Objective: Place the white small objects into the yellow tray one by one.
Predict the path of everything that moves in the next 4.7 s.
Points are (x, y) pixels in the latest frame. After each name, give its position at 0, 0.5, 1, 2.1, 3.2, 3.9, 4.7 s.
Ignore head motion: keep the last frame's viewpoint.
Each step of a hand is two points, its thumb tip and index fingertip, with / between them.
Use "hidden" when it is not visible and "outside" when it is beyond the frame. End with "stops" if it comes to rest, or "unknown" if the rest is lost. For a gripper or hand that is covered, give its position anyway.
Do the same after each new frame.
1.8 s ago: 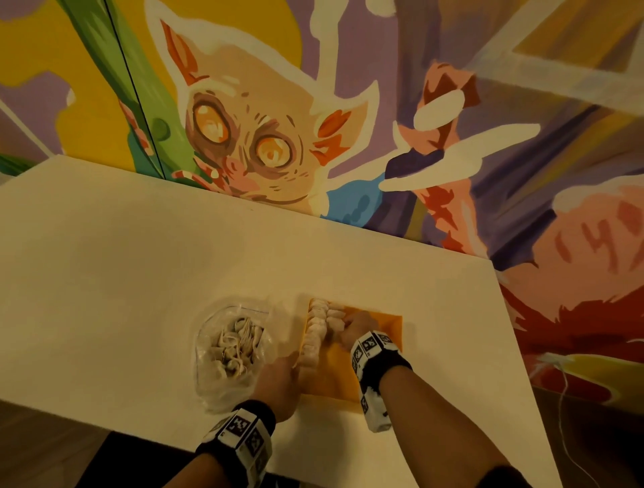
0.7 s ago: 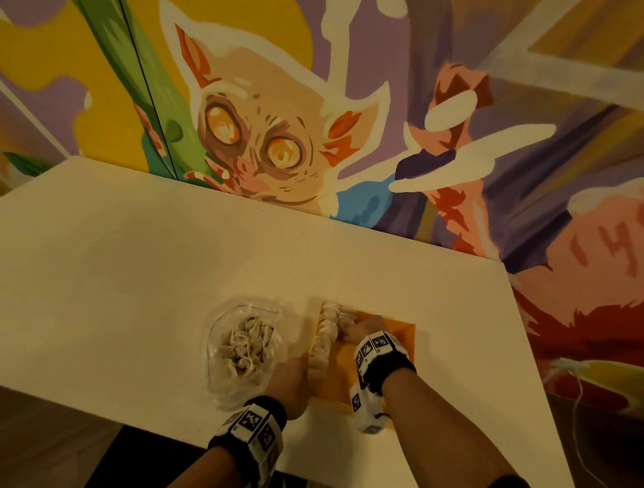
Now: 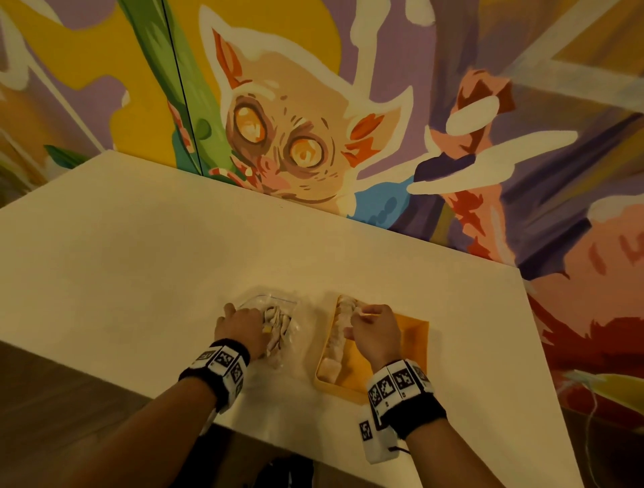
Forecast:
white tea bag: hidden hidden (250, 324) (304, 307) (331, 321) (361, 323) (361, 319)
white tea bag with yellow tag: hidden (257, 309) hidden (270, 300) (300, 310) hidden hidden
left hand: (268, 330)/(257, 333) (256, 304)/(247, 324) (252, 308)/(260, 312) (296, 291)/(298, 298) (327, 307)/(326, 310) (323, 347)/(320, 344) (328, 351)/(324, 347)
right hand: (357, 313)/(362, 309) (301, 328)/(301, 324) (252, 326)/(246, 312) (306, 304)/(308, 304) (332, 325)/(337, 336) (361, 338)/(371, 338) (361, 314)/(367, 328)

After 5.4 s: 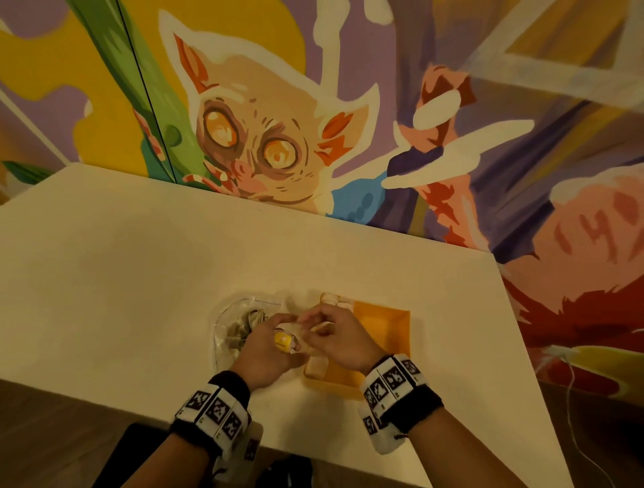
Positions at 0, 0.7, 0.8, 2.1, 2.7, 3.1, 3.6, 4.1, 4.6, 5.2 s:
white tea bag with yellow tag: (288, 338) (293, 339) (299, 335) (305, 333) (316, 329) (317, 333) (350, 317) (345, 318) stops
left hand: (309, 357)/(301, 323) (308, 351)/(310, 350) (305, 346)/(307, 343) (299, 323)/(302, 313) (308, 319)/(309, 319) (310, 319)/(312, 322) (306, 345)/(300, 338) (308, 348)/(308, 348) stops
right hand: (299, 331)/(298, 323) (302, 342)/(303, 343) (306, 340)/(306, 341) (314, 327)/(313, 325) (312, 327)/(313, 331) (320, 334)/(329, 343) (357, 331)/(355, 328) (343, 330)/(354, 329) (338, 329)/(352, 329) (339, 327)/(345, 332)

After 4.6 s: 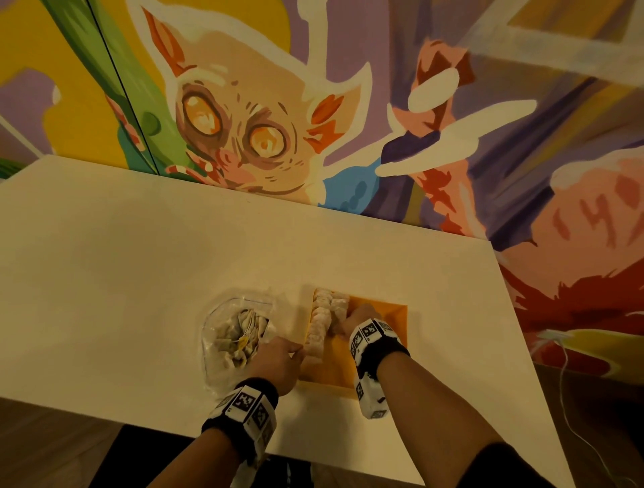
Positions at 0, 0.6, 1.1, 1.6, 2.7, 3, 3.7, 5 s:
white tea bag: hidden hidden (286, 345) (283, 363) (300, 344) stops
left hand: (302, 347)/(303, 347) (306, 349)/(303, 346) (281, 311)/(299, 323) (283, 319)/(305, 341) (299, 342)/(304, 344) (301, 342)/(298, 332) (294, 329)/(289, 316) (305, 320)/(311, 324)
right hand: (332, 325)/(347, 324) (334, 324)/(340, 328) (324, 309)/(325, 309) (292, 358)/(293, 359) (307, 340)/(302, 346) (308, 336)/(309, 335) (305, 337)/(301, 332) (312, 321)/(314, 317)

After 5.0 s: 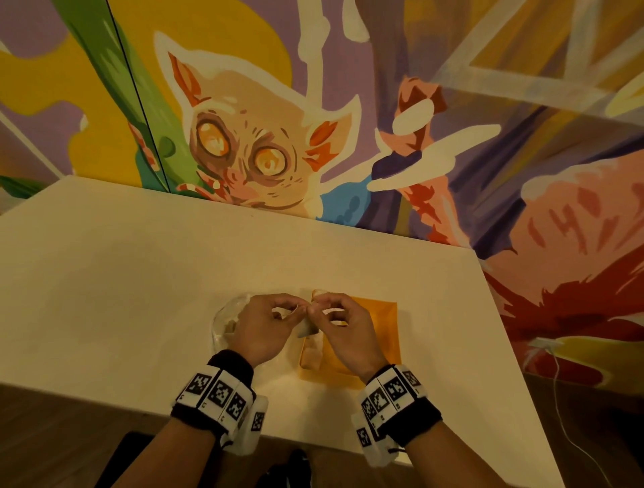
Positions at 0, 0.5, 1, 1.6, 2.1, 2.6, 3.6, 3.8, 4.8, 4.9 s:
white tea bag: (306, 323) (306, 318) (326, 317) (336, 326) (336, 325) (335, 326) hidden hidden hidden hidden
white tea bag: hidden hidden hidden hidden hidden (290, 338) (297, 341) (288, 331) (335, 328) (335, 329)
left hand: (307, 306)/(312, 307) (308, 301)/(310, 302) (296, 311)/(300, 320) (304, 345)/(300, 336) (313, 349)/(306, 348) (301, 333)/(302, 339) (300, 330)/(303, 325) (288, 323)/(291, 322) (306, 351)/(307, 333) (307, 348)/(315, 336)
right hand: (313, 305)/(315, 302) (311, 316)/(309, 319) (329, 320)/(334, 319) (331, 338)/(343, 339) (333, 323)/(341, 328) (337, 325)/(344, 327) (305, 326)/(304, 324) (296, 326)/(300, 326) (334, 342)/(345, 335) (333, 337)/(347, 331)

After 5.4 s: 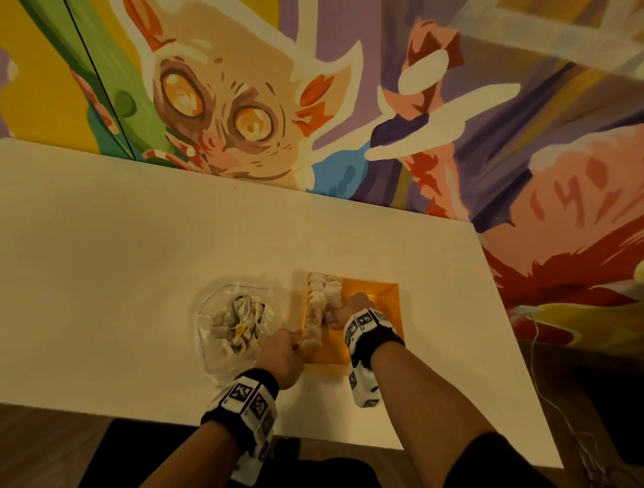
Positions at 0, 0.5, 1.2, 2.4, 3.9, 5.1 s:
left hand: (298, 352)/(308, 341) (296, 347)/(307, 338) (246, 316)/(248, 311) (231, 308)/(232, 311) (232, 316)/(242, 301) (243, 287)/(249, 291)
right hand: (327, 315)/(334, 311) (332, 312)/(339, 301) (323, 309)/(321, 303) (244, 320)/(253, 292) (245, 300)/(248, 297) (252, 295)/(252, 297)

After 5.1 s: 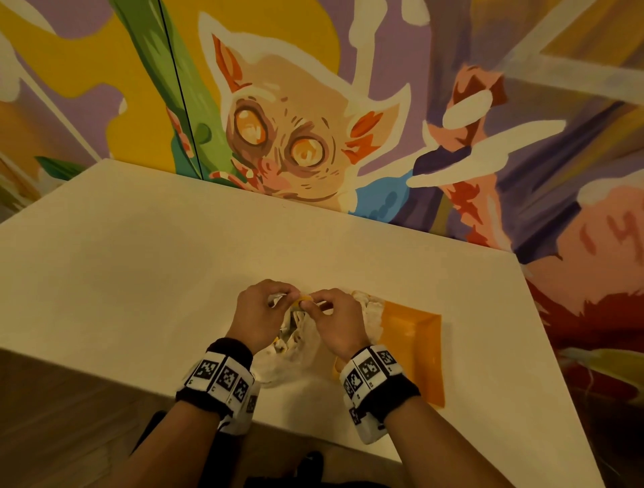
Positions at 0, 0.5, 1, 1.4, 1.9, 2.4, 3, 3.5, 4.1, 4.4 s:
white tea bag with yellow tag: (304, 304) (309, 309) (373, 330) (371, 340) (369, 337) (367, 334) hidden hidden hidden hidden
white tea bag: hidden hidden (326, 345) (331, 351) (334, 350) (327, 342) (317, 330) (320, 332) (323, 324) (323, 324)
left hand: (294, 292)/(300, 295) (301, 293)/(305, 297) (334, 346)/(331, 358) (336, 353)/(332, 369) (337, 353)/(336, 353) (337, 351)/(337, 344) (325, 344)/(329, 322) (314, 322)/(321, 320) (313, 314)/(319, 318) (316, 313)/(321, 318)
right hand: (302, 300)/(302, 302) (308, 309)/(313, 322) (373, 334)/(378, 337) (362, 349)/(377, 345) (358, 342)/(382, 336) (365, 338)/(382, 325) (351, 310)/(354, 305) (324, 326)/(319, 335) (330, 319)/(328, 322) (326, 323)/(325, 325)

